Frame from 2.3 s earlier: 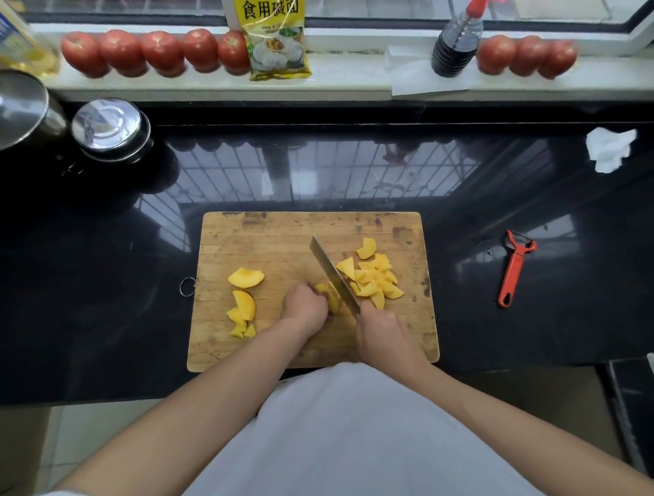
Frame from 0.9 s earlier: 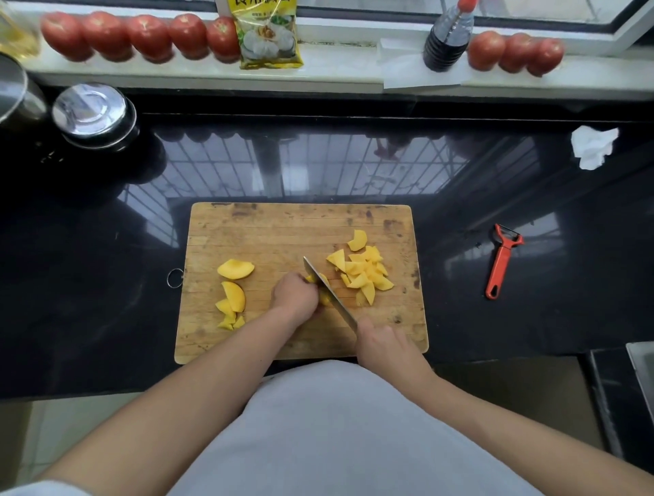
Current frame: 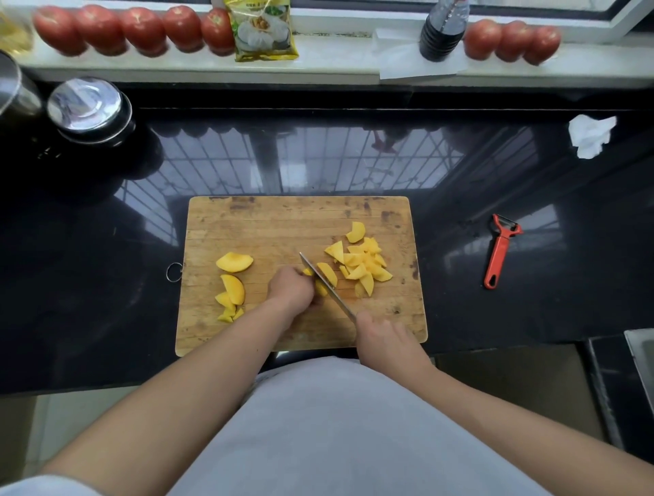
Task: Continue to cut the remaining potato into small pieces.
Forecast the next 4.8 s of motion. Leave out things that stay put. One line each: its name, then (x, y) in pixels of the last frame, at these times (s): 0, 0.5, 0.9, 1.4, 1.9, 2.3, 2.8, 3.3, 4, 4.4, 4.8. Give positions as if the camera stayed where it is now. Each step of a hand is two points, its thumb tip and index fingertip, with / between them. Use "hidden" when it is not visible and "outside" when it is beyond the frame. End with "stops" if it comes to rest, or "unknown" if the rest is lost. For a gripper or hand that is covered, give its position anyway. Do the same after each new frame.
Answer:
steel cleaver: (330, 289) (325, 285) (323, 284) (322, 277) (319, 281) (318, 282) (314, 265) (312, 277) (294, 254) (305, 271) (331, 254)
left hand: (306, 279)/(315, 284) (300, 280)/(308, 284) (303, 278)/(312, 281) (289, 287)/(298, 287) (293, 279)/(299, 288) (293, 281)/(302, 290) (292, 283)/(302, 295) (293, 283)/(303, 294) (292, 285)/(304, 294) (287, 280)/(293, 286) (245, 269)/(235, 244)
right hand: (364, 328)/(361, 331) (355, 322)/(352, 324) (356, 323)/(350, 323) (350, 315)/(348, 319) (351, 317)/(346, 320) (350, 319)/(345, 319) (343, 304)/(340, 309) (344, 312)/(339, 315) (330, 290)/(324, 294) (330, 309)/(329, 311) (357, 287)/(353, 288)

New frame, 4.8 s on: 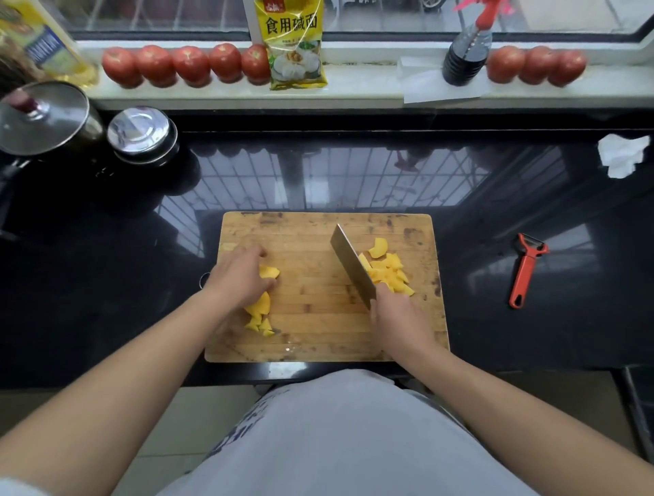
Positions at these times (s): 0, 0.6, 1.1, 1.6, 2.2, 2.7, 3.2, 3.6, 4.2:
steel cleaver: (355, 269) (365, 286) (350, 290) (352, 300) (350, 298) (343, 274) (349, 300) (345, 275) (347, 300)
peeled yellow potato wedge: (267, 272) (322, 306) (341, 301) (342, 300) (341, 300) (340, 302) (341, 301) (338, 305) (333, 309)
left hand: (273, 281)/(264, 257) (310, 298)/(297, 307) (339, 301)/(333, 303) (333, 302)/(338, 297) (337, 298)/(338, 299) (339, 302)/(336, 296) (335, 299)/(337, 299) (337, 297)/(330, 295) (327, 299)/(320, 303)
right hand: (379, 302)/(375, 303) (380, 311)/(381, 315) (383, 331)/(378, 333) (383, 341)/(376, 340) (382, 338)/(377, 341) (370, 311)/(367, 317) (385, 339)/(380, 339) (373, 313)/(368, 313) (376, 334)/(374, 335)

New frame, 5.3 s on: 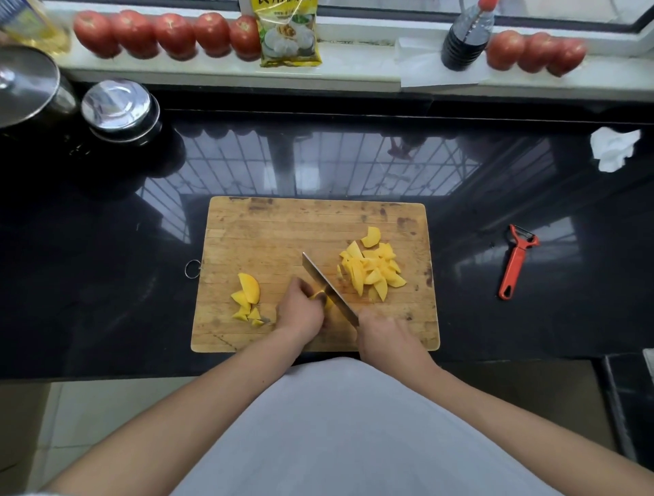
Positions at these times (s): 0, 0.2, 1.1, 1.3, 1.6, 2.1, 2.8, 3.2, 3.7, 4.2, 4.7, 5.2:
steel cleaver: (332, 291) (327, 290) (338, 282) (337, 285) (343, 264) (337, 282) (336, 281) (324, 267) (361, 261) (366, 297) (347, 284) (340, 290)
peeled yellow potato wedge: (320, 297) (318, 299) (334, 293) (332, 294) (332, 296) (332, 294) stops
left hand: (319, 291)/(311, 294) (316, 296)/(313, 293) (328, 289)/(323, 288) (327, 290)/(326, 285) (328, 291)/(323, 288) (327, 290)/(322, 288) (327, 290)/(323, 290) (325, 293)/(327, 286) (328, 288)/(324, 289) stops
right hand: (360, 328)/(358, 330) (358, 326)/(355, 327) (365, 312)/(362, 315) (367, 315)/(364, 319) (367, 295)/(367, 301) (365, 311)/(364, 319) (362, 312)/(361, 318) (353, 297)/(351, 303) (387, 288)/(392, 299) (385, 326)/(380, 326) (376, 311)/(373, 313) (372, 323)/(369, 326)

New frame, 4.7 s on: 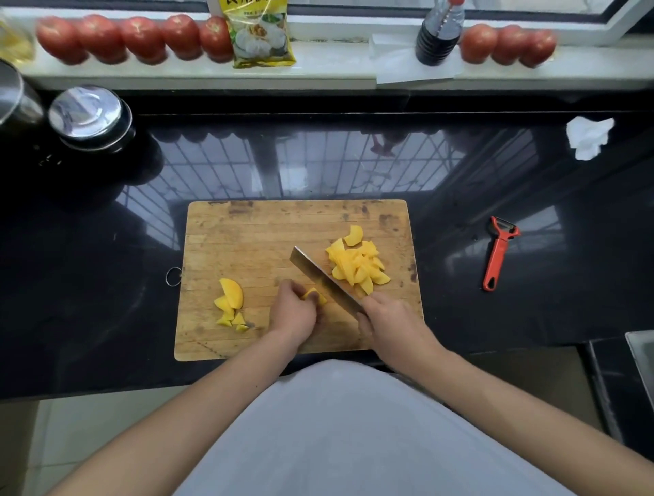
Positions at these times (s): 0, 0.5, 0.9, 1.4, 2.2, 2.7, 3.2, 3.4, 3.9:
steel cleaver: (329, 284) (322, 291) (315, 287) (322, 288) (326, 292) (337, 298) (346, 308) (321, 289) (328, 296)
left hand: (311, 289)/(306, 290) (305, 295)/(304, 295) (302, 301)/(309, 289) (308, 288)/(307, 291) (302, 296)/(305, 293) (299, 298)/(306, 295) (301, 299)/(305, 294) stops
right hand: (358, 310)/(356, 312) (356, 322)/(353, 325) (352, 319)/(346, 321) (349, 315)/(346, 316) (358, 321)/(353, 320) (368, 325)/(367, 329) (381, 335)/(376, 333) (357, 317)/(351, 317) (356, 323)/(352, 317)

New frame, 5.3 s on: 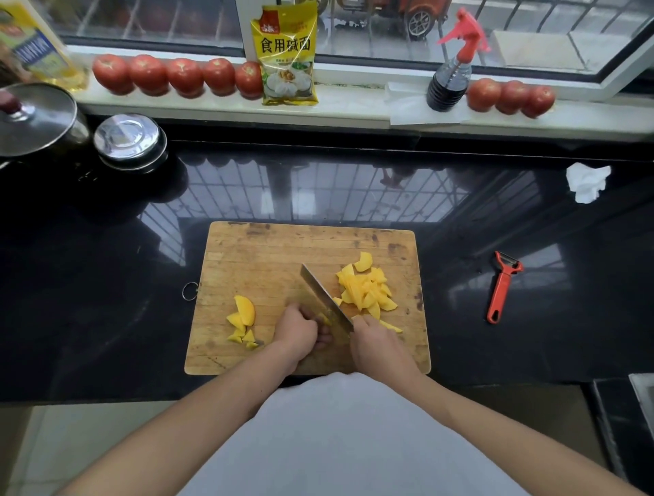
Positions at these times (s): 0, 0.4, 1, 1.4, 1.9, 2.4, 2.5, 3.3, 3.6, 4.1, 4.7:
steel cleaver: (328, 300) (335, 320) (333, 318) (332, 322) (330, 301) (331, 323) (334, 326) (340, 306) (339, 308) (323, 309) (335, 322)
left hand: (313, 320)/(314, 317) (312, 319)/(312, 318) (313, 318)/(312, 319) (310, 320)/(311, 319) (312, 318)/(312, 317) (309, 319)/(313, 317) (309, 319)/(314, 316) (314, 318)/(316, 323) (318, 326)/(325, 338) (316, 331)/(332, 340) (319, 329)/(333, 338)
right hand: (356, 330)/(354, 336) (367, 353)/(361, 349) (362, 354)/(358, 350) (363, 357)/(359, 352) (354, 334)/(353, 338) (362, 356)/(356, 346) (364, 357)/(358, 349) (356, 335)/(358, 335) (358, 337)/(359, 338) (355, 335)/(354, 340) (366, 350)/(362, 347)

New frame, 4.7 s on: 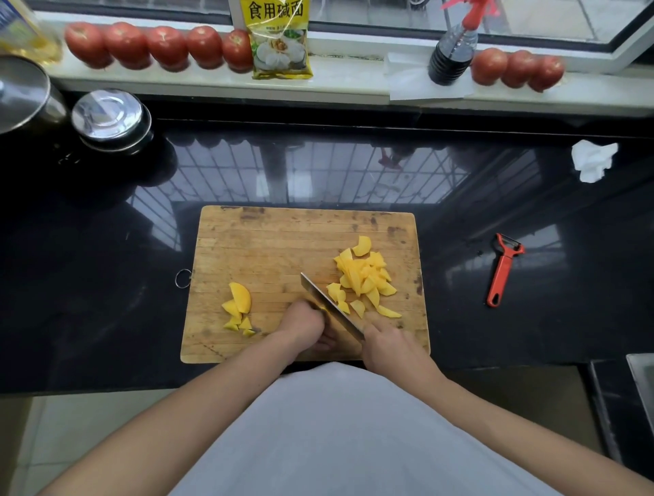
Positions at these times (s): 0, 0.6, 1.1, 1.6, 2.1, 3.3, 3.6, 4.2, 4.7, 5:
steel cleaver: (333, 309) (331, 303) (326, 291) (312, 287) (327, 303) (320, 300) (323, 283) (368, 293) (351, 294) (348, 303)
left hand: (317, 315)/(331, 324) (317, 316)/(331, 326) (317, 314)/(329, 326) (316, 318)/(333, 325) (317, 312)/(333, 326) (317, 316)/(332, 324) (317, 316)/(330, 327) (255, 265)/(274, 262) (358, 321)/(365, 310) (352, 319)/(361, 307)
right hand: (366, 336)/(361, 333) (357, 330)/(357, 331) (351, 322)/(353, 327) (344, 318)/(345, 325) (355, 331)/(354, 330) (353, 328)/(351, 333) (350, 311)/(351, 320) (408, 328)/(408, 308) (400, 333)/(394, 318) (387, 342)/(386, 321)

